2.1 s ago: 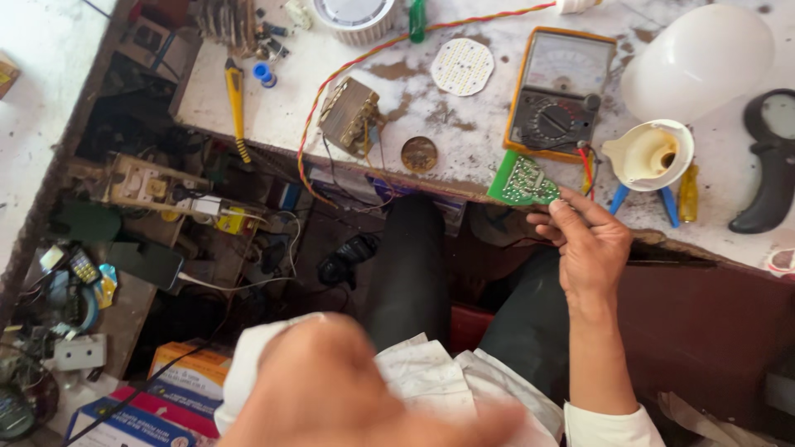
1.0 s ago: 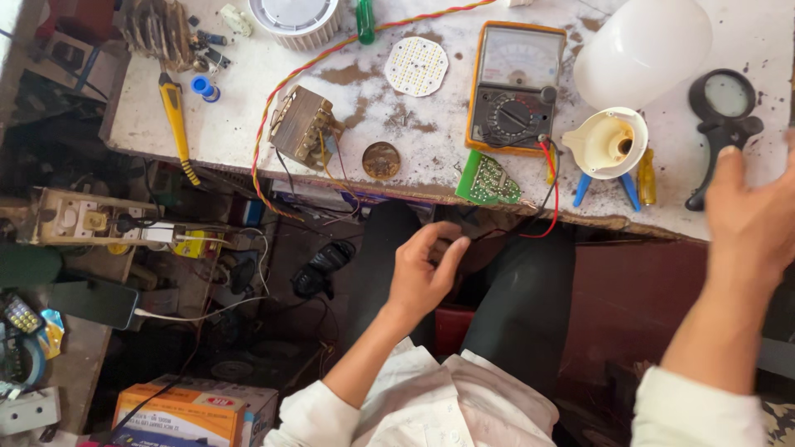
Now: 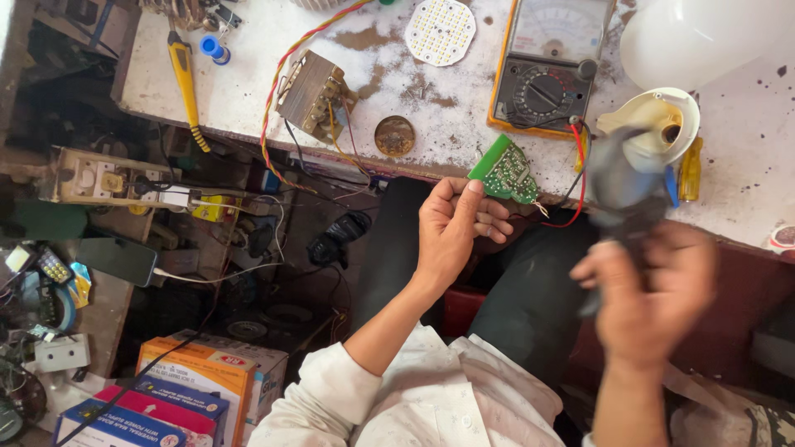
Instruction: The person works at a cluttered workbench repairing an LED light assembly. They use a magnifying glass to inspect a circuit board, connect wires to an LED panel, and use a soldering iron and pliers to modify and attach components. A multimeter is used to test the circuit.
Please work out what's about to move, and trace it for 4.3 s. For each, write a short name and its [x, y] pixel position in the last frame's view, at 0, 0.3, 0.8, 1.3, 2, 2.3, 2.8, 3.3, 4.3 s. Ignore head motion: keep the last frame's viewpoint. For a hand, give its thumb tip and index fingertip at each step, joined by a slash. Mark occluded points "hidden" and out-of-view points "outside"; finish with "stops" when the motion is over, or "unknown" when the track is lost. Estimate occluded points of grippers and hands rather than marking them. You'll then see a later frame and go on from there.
black magnifying glass: [625, 211] [494, 239] [452, 233] [506, 240] [520, 247] [519, 249] [521, 248] [520, 246] [499, 236]
green circuit board: [506, 171] [503, 163] [499, 171] [500, 169] [492, 187] [491, 186] stops
left hand: [474, 184]/[480, 193] [485, 262]/[487, 238] [458, 263]/[463, 244] [499, 278]/[504, 257] [516, 289]/[528, 260] [516, 290]/[526, 262] [518, 291]/[526, 262] [518, 290]/[526, 255] [500, 276]/[511, 249]
right hand: [612, 246]/[644, 234] [487, 270]/[521, 239] [539, 211]/[542, 200] [545, 206]/[543, 202] [550, 196]/[552, 195] [549, 198]/[550, 196] stops

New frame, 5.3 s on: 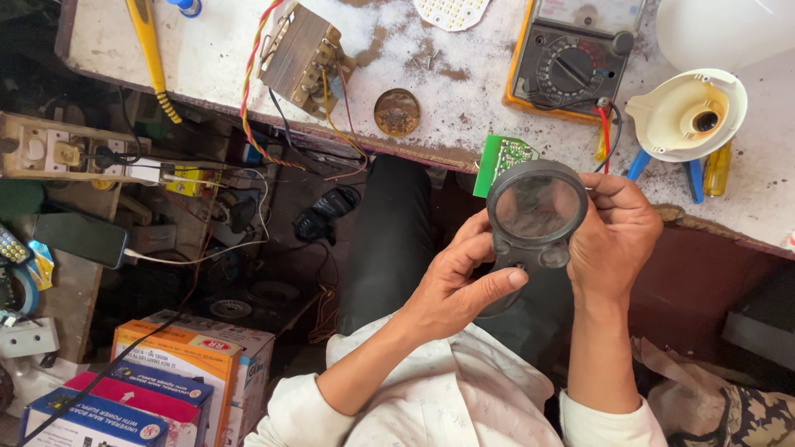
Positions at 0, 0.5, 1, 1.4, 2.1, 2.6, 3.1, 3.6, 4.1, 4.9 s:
black magnifying glass: [530, 240] [528, 242] [525, 241] [530, 244] [546, 243] stops

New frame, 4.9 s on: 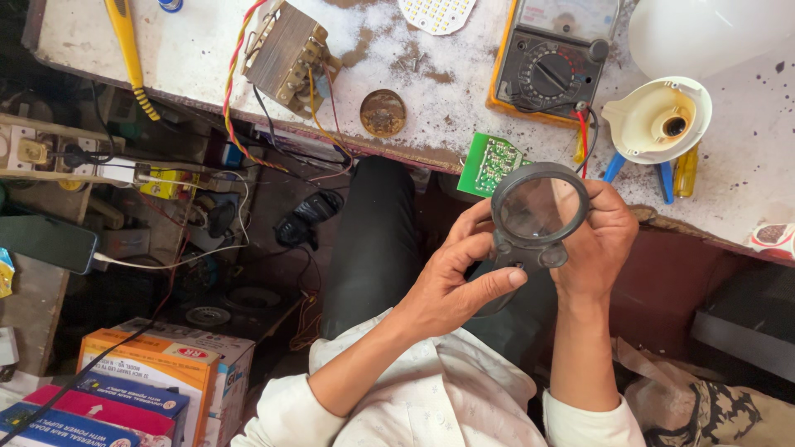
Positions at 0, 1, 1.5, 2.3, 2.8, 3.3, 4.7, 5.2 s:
black magnifying glass: [532, 241] [384, 184] [171, 112] outside outside [587, 18] stops
green circuit board: [491, 165] [517, 143] [503, 129] [509, 137] [508, 129] stops
round white LED panel: [436, 10] [436, 10] [436, 10] [436, 10] [436, 10] [436, 10] [472, 149] [432, 141]
left hand: [518, 284]/[523, 254] [384, 220]/[391, 225] [211, 148]/[202, 154] [348, 31]/[340, 30] [613, 22]/[568, 14] outside [458, 182]/[456, 117] [430, 175]/[433, 101]
right hand: [564, 186]/[560, 189] [573, 168]/[577, 164] [552, 157]/[560, 152] [554, 158]/[573, 139] [604, 173]/[612, 160] [614, 208]/[612, 206] [565, 230]/[571, 223] [546, 233]/[552, 224]

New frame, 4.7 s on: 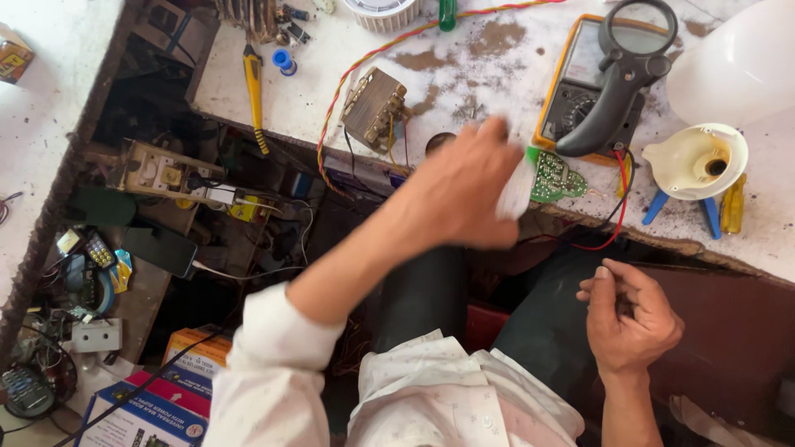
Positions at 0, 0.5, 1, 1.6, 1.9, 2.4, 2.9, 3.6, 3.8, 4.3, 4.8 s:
round white LED panel: [515, 186] [481, 180] [464, 173] stops
yellow transformer wire: [391, 149] [391, 149] [391, 149] [391, 149] [391, 149] [387, 165] [431, 198] [445, 166] [449, 170] [444, 179] [440, 179]
thin reddish-brown transformer wire: [406, 147] [406, 147] [406, 147] [415, 177] [407, 194] [371, 205] [372, 181] [408, 142] [409, 145] [406, 149] [402, 149]
left hand: [502, 216]/[501, 162] [477, 210]/[483, 149] [391, 214]/[370, 200] [431, 227]/[435, 215] [413, 242]/[428, 234] [393, 253]/[396, 243] [406, 237]/[406, 230] [451, 170]/[451, 164] [453, 170]/[454, 162] [453, 178]/[459, 172] [457, 178]/[460, 172]
right hand: [602, 266]/[608, 260] [584, 268]/[589, 260] [488, 289]/[492, 276] [460, 271]/[463, 259] [438, 233]/[442, 200] [395, 203]/[405, 190] [479, 244]/[472, 235] [525, 186]/[524, 182] [518, 185]/[518, 177] [502, 184]/[507, 173] [501, 182]/[505, 172]

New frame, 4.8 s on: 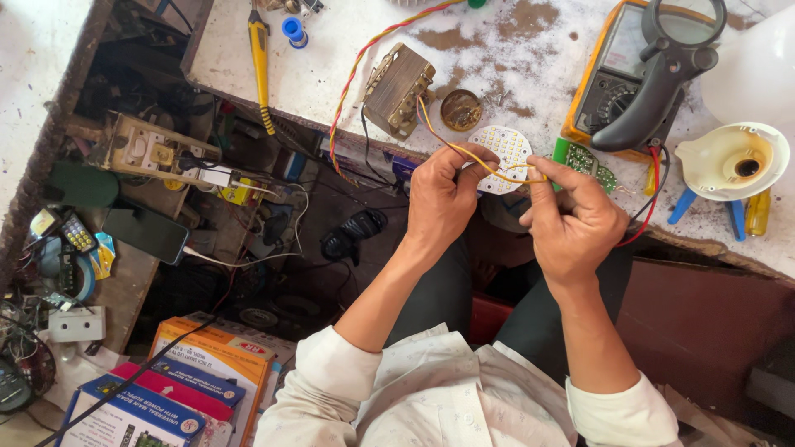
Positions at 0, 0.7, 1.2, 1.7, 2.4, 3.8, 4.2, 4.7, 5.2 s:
left hand: [485, 164]/[489, 158] [487, 165]/[490, 157] [473, 153]/[484, 147] [475, 155]/[485, 146] [471, 157]/[484, 146] [474, 156]/[484, 147] [478, 154]/[485, 147] stops
right hand: [537, 171]/[541, 160] [540, 168]/[544, 159] [547, 165]/[553, 156] [531, 157]/[539, 146] [525, 160]/[533, 147] stops

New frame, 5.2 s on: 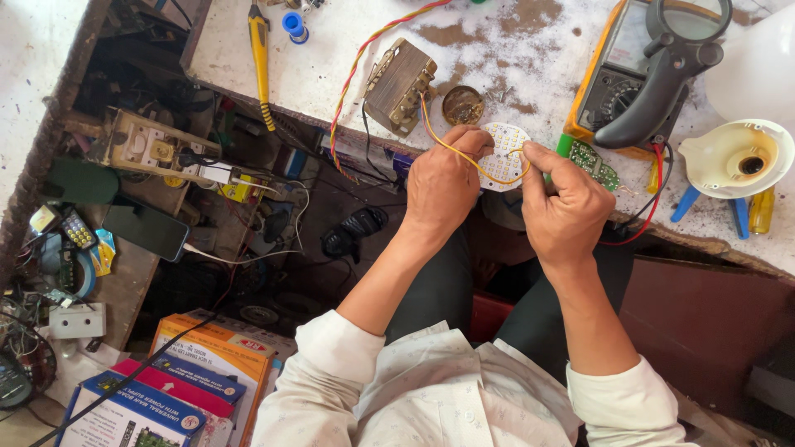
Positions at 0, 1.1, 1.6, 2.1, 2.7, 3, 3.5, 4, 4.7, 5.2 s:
black magnifying glass: [671, 68] [671, 68] [671, 68] [671, 68] [671, 68] [671, 68] [671, 68] [671, 68] outside hidden
yellow transformer wire: [475, 164] [474, 162] [474, 161] [473, 160] [457, 191] [413, 198] [428, 146] stops
thin reddish-brown transformer wire: [427, 124] [427, 121] [428, 120] [427, 120] [401, 160] [409, 182] [445, 143] stops
left hand: [484, 150]/[486, 144] [485, 148]/[487, 144] [483, 146]/[487, 143] [485, 147]/[488, 142] [450, 198]/[454, 189] [408, 219]/[410, 212] [383, 214]/[377, 192] [407, 232]/[379, 204] [436, 268]/[440, 249] [437, 269]/[442, 250]
right hand: [528, 157]/[534, 143] [527, 156]/[533, 143] [527, 154]/[534, 142] [528, 155]/[535, 142] [475, 240]/[479, 227] [424, 266]/[433, 236] [490, 270]/[492, 258] [647, 185]/[677, 173] [789, 139]/outside unknown

